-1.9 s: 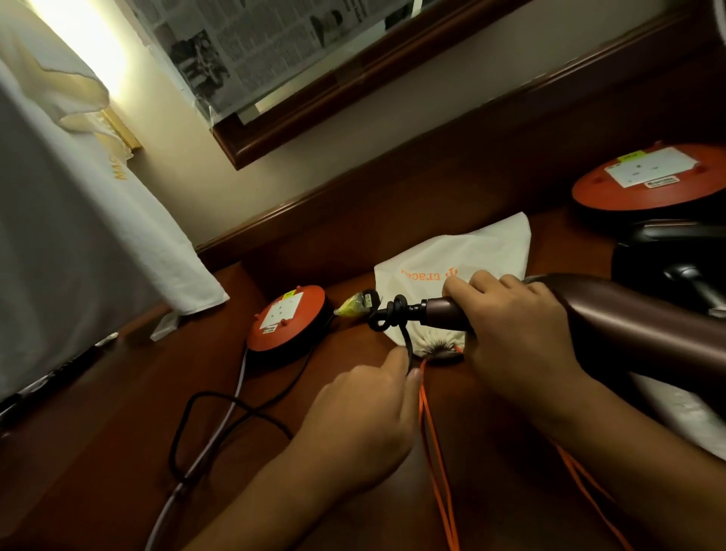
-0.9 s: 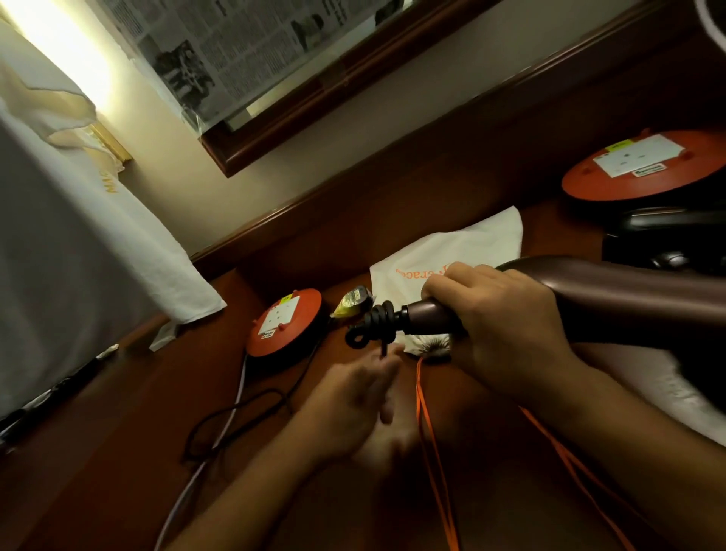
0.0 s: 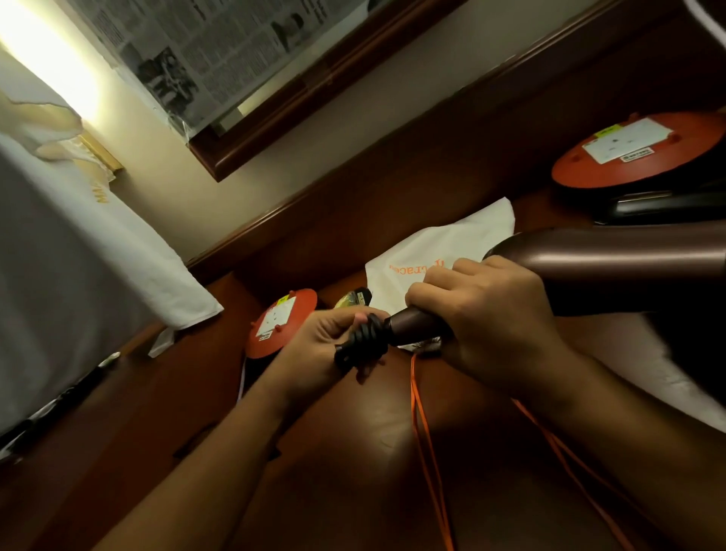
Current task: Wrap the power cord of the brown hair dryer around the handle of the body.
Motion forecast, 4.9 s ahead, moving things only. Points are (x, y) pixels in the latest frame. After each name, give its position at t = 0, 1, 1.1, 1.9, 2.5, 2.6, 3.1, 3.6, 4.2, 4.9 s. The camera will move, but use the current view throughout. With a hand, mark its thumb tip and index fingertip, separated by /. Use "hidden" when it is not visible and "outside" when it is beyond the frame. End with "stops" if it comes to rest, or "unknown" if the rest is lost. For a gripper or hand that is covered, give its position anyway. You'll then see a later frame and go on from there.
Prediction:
brown hair dryer: (561, 269) (475, 266) (467, 258) (385, 270) (400, 254) (405, 261) (389, 273) (396, 281) (427, 251) (417, 255)
left hand: (371, 319)/(396, 325) (325, 348)/(333, 342) (298, 329)/(313, 321) (252, 359)/(257, 355) (266, 340)/(280, 341) (276, 345)/(290, 349) (264, 389)/(271, 378) (265, 345)/(271, 339) (293, 352)/(289, 332) (254, 303)/(262, 290)
right hand: (425, 322)/(424, 303) (374, 334)/(355, 324) (376, 343)/(351, 331) (306, 336)/(291, 335) (331, 360)/(304, 358) (331, 368)/(294, 360) (307, 322)/(294, 314) (329, 359)/(307, 357) (271, 336)/(252, 319) (314, 304)/(298, 302)

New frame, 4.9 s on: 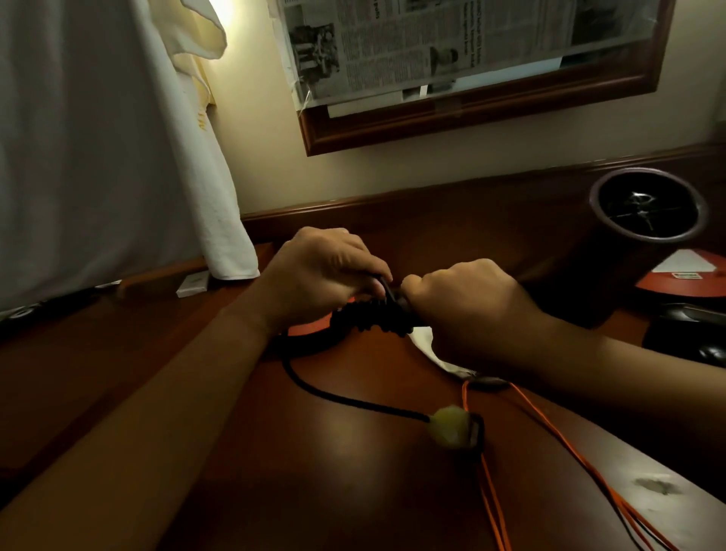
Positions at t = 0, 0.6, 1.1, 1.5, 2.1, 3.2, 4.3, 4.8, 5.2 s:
brown hair dryer: (573, 290) (625, 204) outside (671, 193) (618, 229) (666, 216) (614, 226) (642, 203) (647, 222)
left hand: (377, 280)/(388, 270) (403, 214)/(425, 213) (479, 213)/(489, 228) (497, 254)/(485, 256) (452, 262)/(438, 252) (517, 276)/(509, 289) (467, 273)/(466, 290) (464, 308)/(480, 304) (470, 295)/(487, 323)
right hand: (432, 300)/(413, 293) (459, 261)/(435, 237) (491, 197)/(505, 154) (496, 217)/(485, 199) (487, 279)/(462, 272) (502, 229)/(490, 205) (514, 297)/(512, 288) (514, 282)/(519, 261) (509, 276)/(514, 255)

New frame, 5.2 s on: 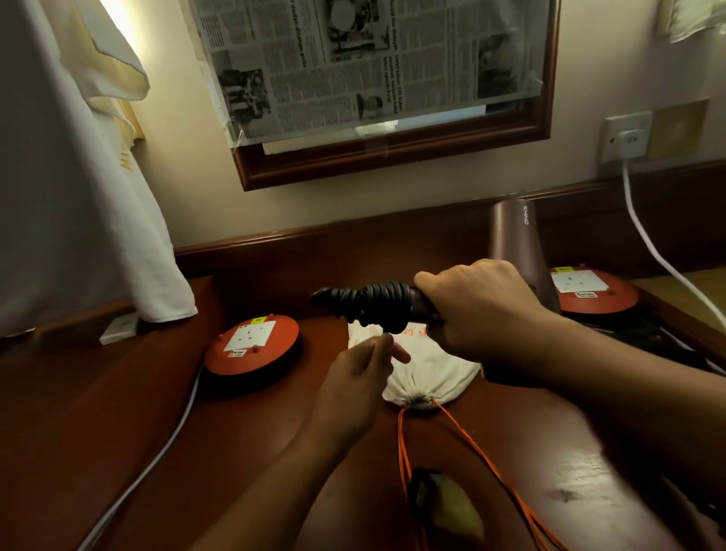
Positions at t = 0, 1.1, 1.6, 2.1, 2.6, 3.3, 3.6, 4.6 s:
brown hair dryer: (528, 267) (439, 353) (461, 387) (461, 382) (483, 385) (466, 375) (467, 379) (476, 379)
left hand: (390, 334)/(407, 359) (419, 420)/(407, 418) (437, 443)/(429, 435) (462, 456)/(449, 444) (478, 469)/(487, 456) (489, 449)/(487, 434) (478, 459)/(470, 442) (500, 467)/(483, 443)
right hand: (422, 316)/(425, 296) (430, 431)/(428, 409) (454, 506)/(445, 463) (504, 464)/(520, 433) (549, 463)/(532, 434) (546, 459)/(536, 434) (540, 461)/(530, 434) (546, 460)/(540, 436)

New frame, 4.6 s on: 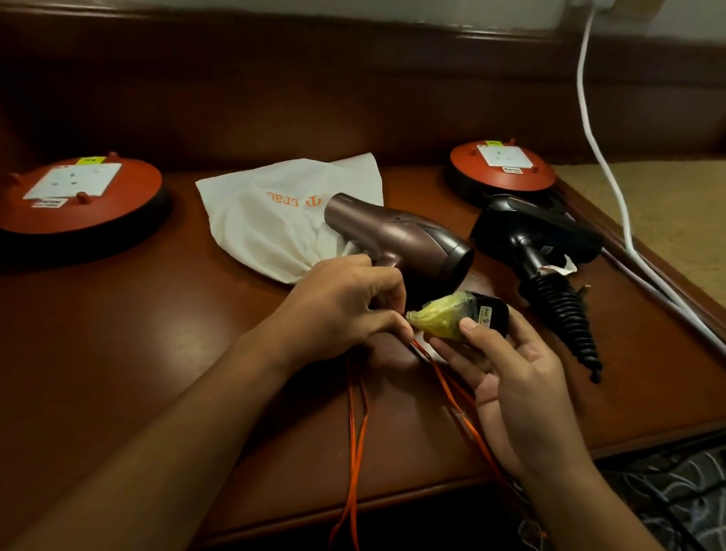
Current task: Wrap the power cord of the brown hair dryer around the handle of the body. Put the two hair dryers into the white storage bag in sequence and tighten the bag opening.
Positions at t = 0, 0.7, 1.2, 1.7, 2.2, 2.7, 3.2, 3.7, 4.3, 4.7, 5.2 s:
brown hair dryer: (403, 241) (404, 240) (400, 239) (399, 242) (363, 185) (353, 171) (340, 138) (21, 210) (47, 258) (60, 259) (70, 261)
white drawstring storage bag: (286, 216) (286, 216) (286, 216) (286, 216) (286, 216) (286, 216) (286, 216) (286, 216) (286, 216) (285, 214) (352, 213)
left hand: (414, 335)/(399, 312) (390, 327)/(411, 286) (387, 337)/(406, 273) (390, 295)/(370, 261) (351, 245)/(344, 223) (345, 236)/(338, 219) (322, 223)/(316, 197) (7, 308)/outside (42, 322)/(29, 289) (57, 312)/(15, 280) (353, 287)/(358, 273)
right hand: (467, 326)/(463, 303) (444, 330)/(450, 310) (420, 337)/(429, 324) (427, 344)/(435, 322) (421, 352)/(436, 328) (386, 326)/(392, 305) (373, 300)/(376, 291) (79, 381)/(86, 372) (64, 395)/(68, 302) (312, 271)/(308, 256) (357, 284)/(376, 283)

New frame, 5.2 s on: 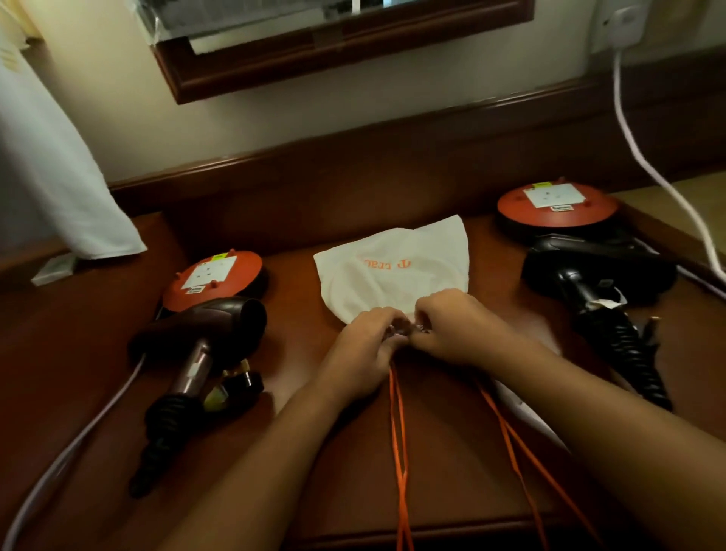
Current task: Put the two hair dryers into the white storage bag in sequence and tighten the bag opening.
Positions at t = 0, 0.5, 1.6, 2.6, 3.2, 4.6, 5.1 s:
brown hair dryer: (208, 329) (208, 329) (208, 329) (199, 331) (429, 357) hidden hidden
white drawstring storage bag: (395, 273) (399, 278) (366, 321) (375, 312) (355, 282) (365, 298) (367, 297)
left hand: (404, 335)/(409, 323) (376, 333)/(371, 326) (220, 414)/(199, 362) (207, 405)/(198, 378) (343, 479)/(370, 433) unknown
right hand: (408, 332)/(426, 330) (452, 313)/(448, 301) (385, 384)/(376, 365) (409, 333)/(373, 313) (451, 276)/(375, 213) (398, 288)/(407, 276) (411, 318)/(423, 285)

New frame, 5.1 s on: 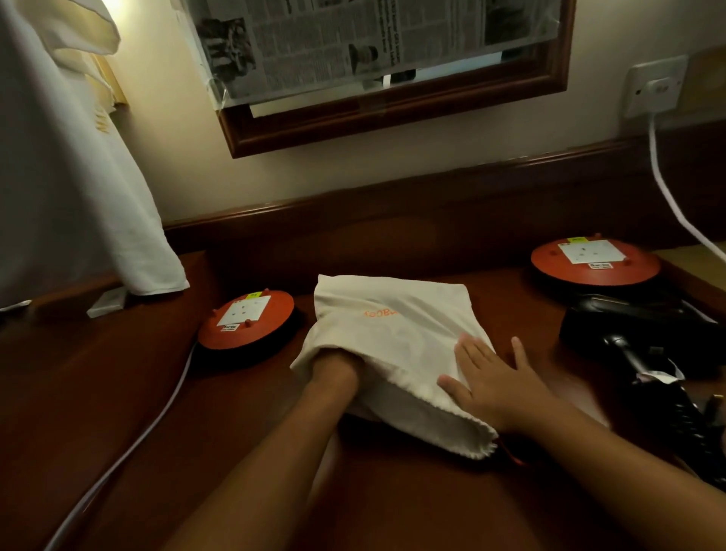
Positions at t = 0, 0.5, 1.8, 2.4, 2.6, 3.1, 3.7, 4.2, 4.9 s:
black hair dryer: (622, 329) (622, 329) (622, 329) (621, 330) (613, 332) (622, 334) (411, 297) (358, 341) (423, 319)
white drawstring storage bag: (395, 343) (395, 328) (400, 335) (362, 341) (362, 341) (362, 341) (362, 341) (421, 298) (379, 298)
right hand: (445, 375)/(456, 338) (400, 353)/(398, 335) (466, 358)/(464, 329) outside (715, 426)/(719, 390) outside (527, 434)/(515, 403) (469, 368)/(438, 327) (476, 355)/(442, 256)

